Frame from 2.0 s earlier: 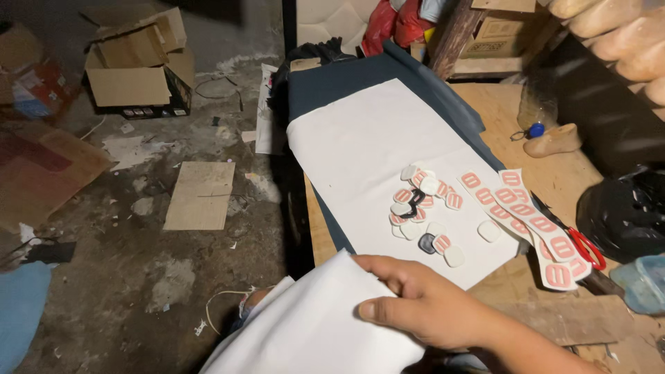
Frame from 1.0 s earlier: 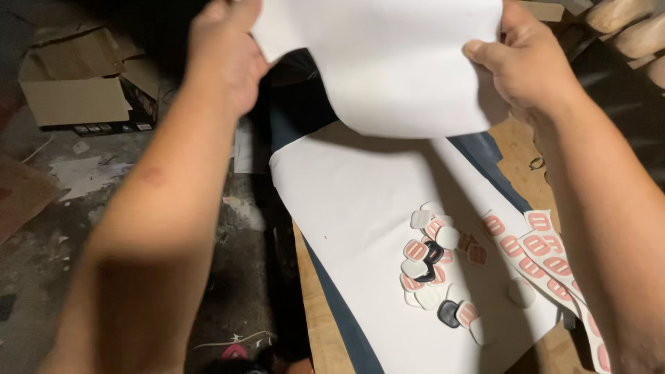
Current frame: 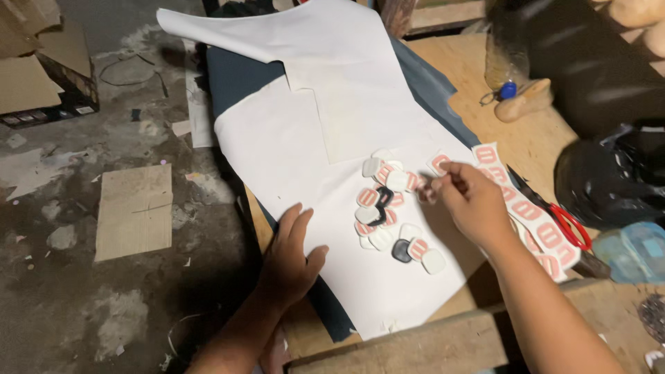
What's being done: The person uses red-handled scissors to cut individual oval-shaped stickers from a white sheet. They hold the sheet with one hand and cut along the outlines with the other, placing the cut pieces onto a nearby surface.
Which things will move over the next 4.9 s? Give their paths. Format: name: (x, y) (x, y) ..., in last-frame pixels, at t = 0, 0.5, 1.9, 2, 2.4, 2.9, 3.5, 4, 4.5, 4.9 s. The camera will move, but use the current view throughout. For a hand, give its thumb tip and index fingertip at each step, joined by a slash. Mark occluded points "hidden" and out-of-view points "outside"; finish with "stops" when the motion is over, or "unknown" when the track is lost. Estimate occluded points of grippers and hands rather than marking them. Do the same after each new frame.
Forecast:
red-handled scissors: (553, 211) (553, 211) (553, 211) (553, 211) (553, 211) (553, 211) (553, 211) (553, 211) (539, 200) (594, 197)
short sticker strip: (535, 220) (535, 220) (510, 198) (512, 200) (527, 224) (527, 224) (508, 219) outside (389, 339) (400, 331)
wooden plank: (447, 348) (447, 348) (467, 359) (467, 360) (465, 370) (489, 373) stops
left hand: (322, 251)/(309, 214) (359, 355)/(348, 323) (358, 353)/(347, 334) (357, 352)/(346, 334) (304, 304)/(270, 282) (316, 321)/(292, 289) (329, 325)/(312, 291) (400, 367)/(393, 337) (350, 325)/(352, 313) (355, 331)/(348, 296)
right hand: (437, 183)/(443, 168) (420, 266)/(427, 238) (509, 225)/(542, 203) (508, 225)/(544, 202) outside/(415, 315) (436, 331)/(443, 283) (504, 236)/(514, 229) (506, 256)/(510, 239) (545, 211)/(562, 199) (566, 225)/(582, 216)

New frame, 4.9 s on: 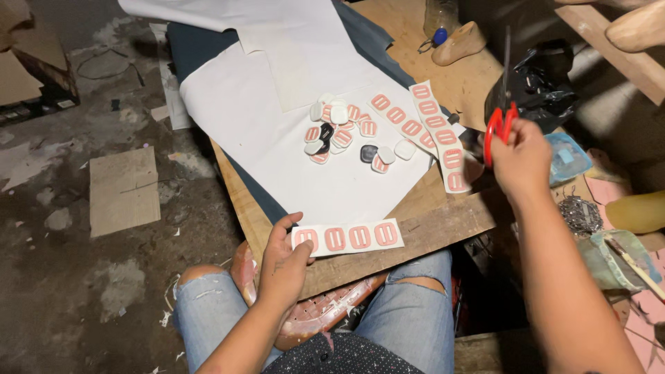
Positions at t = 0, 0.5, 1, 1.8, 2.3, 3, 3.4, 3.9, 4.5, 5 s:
red-handled scissors: (502, 109) (385, 284) (375, 289) (365, 285) (378, 282) (395, 273) (380, 287) (368, 279) (371, 277) (375, 282)
short sticker strip: (347, 238) (330, 254) (318, 239) (318, 248) (324, 234) (304, 178) (333, 227) (334, 232) (332, 231) (342, 242)
cut pink sticker: hidden hidden hidden hidden (314, 258) (351, 217) hidden hidden hidden hidden
left hand: (311, 243)/(305, 218) (321, 275)/(328, 247) (310, 267)/(326, 225) (313, 278)/(330, 232) (322, 259)/(334, 215) (294, 196)/(285, 173) (320, 256)/(329, 223) (316, 265)/(328, 229) (317, 264)/(329, 229) (328, 272)/(344, 230)
right hand: (483, 138)/(497, 129) (390, 309)/(383, 289) (391, 313)/(379, 294) (386, 303)/(380, 298) (395, 307)/(391, 298) (403, 297)/(390, 284) (392, 315)/(385, 294) (385, 307)/(376, 289) (390, 301)/(389, 299) (395, 298)/(393, 302)

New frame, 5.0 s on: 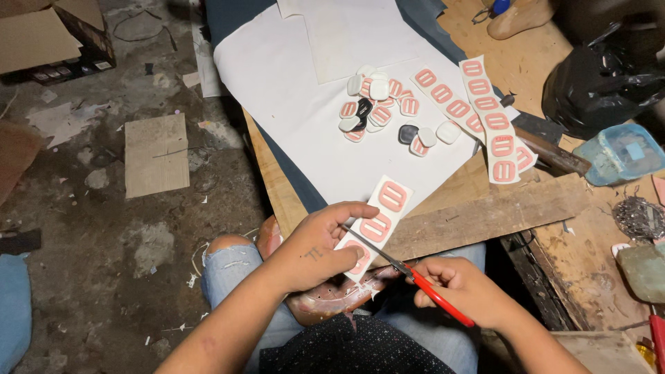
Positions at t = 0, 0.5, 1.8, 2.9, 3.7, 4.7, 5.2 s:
red-handled scissors: (407, 272) (437, 253) (420, 273) (410, 270) (420, 253) (399, 147) (396, 152)
short sticker strip: (374, 226) (369, 153) (353, 225) (360, 236) (366, 197) hidden hidden
long sticker strip: (494, 119) (494, 119) (494, 119) (494, 119) (494, 119) (494, 119) (476, 106)
left hand: (357, 256)/(377, 214) (375, 184)/(368, 153) (345, 244)/(353, 201) (344, 255)/(364, 210) (351, 226)/(363, 187) (473, 160)/(486, 148) (482, 147)/(494, 141)
right hand: (421, 287)/(418, 291) (434, 276)/(430, 264) (425, 302)/(412, 283) (421, 292)/(407, 277) (430, 279)/(434, 269) (436, 190)/(445, 178) (430, 195)/(439, 186)

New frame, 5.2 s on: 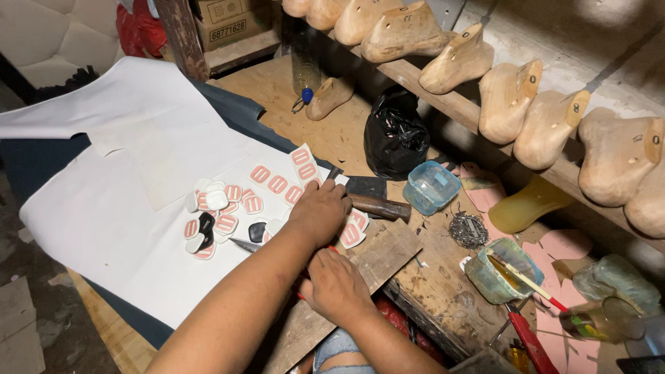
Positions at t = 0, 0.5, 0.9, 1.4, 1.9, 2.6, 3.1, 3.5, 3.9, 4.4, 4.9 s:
red-handled scissors: (260, 250) (294, 257) (299, 255) (303, 254) (311, 286) outside outside outside (302, 373) (309, 372) (305, 295)
long sticker strip: (317, 182) (253, 138) (213, 245) (208, 262) (220, 275) (218, 327) (218, 333) (219, 334) (219, 333) (220, 317) (229, 311)
six-sticker strip: (291, 193) (285, 157) (213, 225) (174, 259) stops
left hand: (337, 214)/(346, 205) (256, 141)/(246, 136) (176, 248)/(176, 255) (136, 275)/(124, 271) (186, 341)/(185, 312) outside/(222, 335) outside/(227, 340) outside/(226, 340) outside/(228, 339) outside/(220, 325) (232, 356)/(226, 327)
right hand: (309, 278)/(313, 266) (305, 275)/(313, 253) (310, 270)/(318, 251) (311, 269)/(318, 246) (318, 315)/(319, 289) outside outside outside outside outside (292, 336)/(298, 306)

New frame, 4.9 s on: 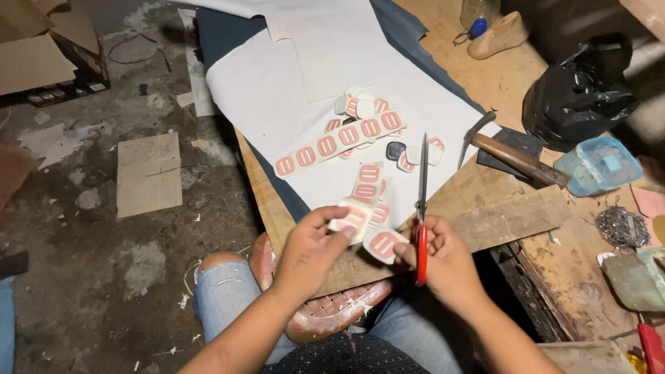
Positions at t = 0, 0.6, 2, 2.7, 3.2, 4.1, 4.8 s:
red-handled scissors: (421, 218) (420, 246) (393, 279) (396, 222) (352, 177) (393, 168) (385, 276)
long sticker strip: (361, 203) (332, 217) (348, 233) (334, 239) (334, 259) (300, 241) (329, 233)
cut pink sticker: (384, 245) (350, 178) (350, 178) (350, 178) hidden hidden hidden
cut pink sticker: hidden hidden hidden (369, 256) (368, 233) (365, 192) (365, 192)
left hand: (350, 239)/(348, 216) (329, 246)/(332, 213) (337, 265)/(355, 217) (334, 259)/(331, 236) (322, 282)/(330, 260) (299, 258)/(296, 226) (326, 259)/(332, 217)
right hand: (399, 246)/(408, 225) (419, 265)/(415, 254) (404, 305)/(403, 300) (384, 252)/(391, 233) (367, 191)/(373, 177) (398, 190)/(409, 174) (392, 310)/(385, 283)

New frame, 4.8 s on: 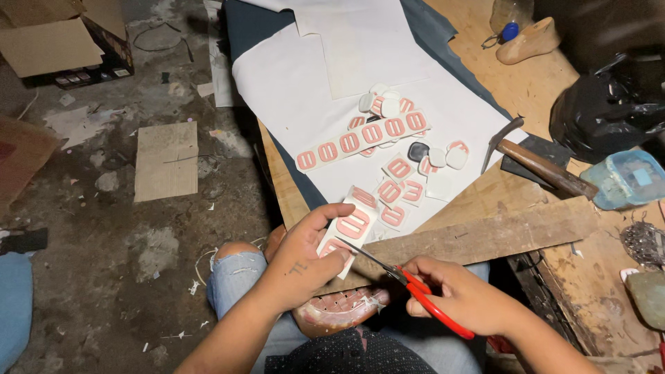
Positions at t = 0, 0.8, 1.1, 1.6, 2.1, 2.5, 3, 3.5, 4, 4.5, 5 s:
red-handled scissors: (401, 275) (403, 274) (404, 264) (435, 181) (419, 261) (400, 274) (398, 271) (402, 274) (403, 262) (433, 172) (414, 262)
long sticker strip: (349, 229) (353, 229) (341, 205) (328, 214) (333, 212) (352, 223) (354, 227) (353, 227) (339, 194) (327, 221) (333, 235)
cut pink sticker: hidden hidden (336, 249) (399, 208) (402, 197) (402, 197) (402, 197) (402, 197) (402, 197) hidden hidden
cut pink sticker: hidden hidden hidden hidden hidden hidden hidden hidden (332, 248) (403, 201) (404, 199)
left hand: (345, 254)/(353, 213) (347, 259)/(356, 215) (344, 255)/(342, 201) (325, 223)/(323, 212) (332, 249)/(332, 207) (336, 261)/(347, 212) (337, 265)/(349, 216) (336, 267)/(351, 218) (335, 260)/(338, 204) (323, 234)/(318, 216) (327, 253)/(331, 212)
right hand: (407, 310)/(400, 283) (418, 292)/(417, 294) (409, 299)/(411, 280) (419, 210)/(427, 199) (426, 287)/(422, 268) (409, 303)/(402, 283) (408, 307)/(405, 283) (413, 295)/(409, 290) (407, 295)/(408, 273) (428, 200)/(443, 192) (422, 291)/(416, 279)

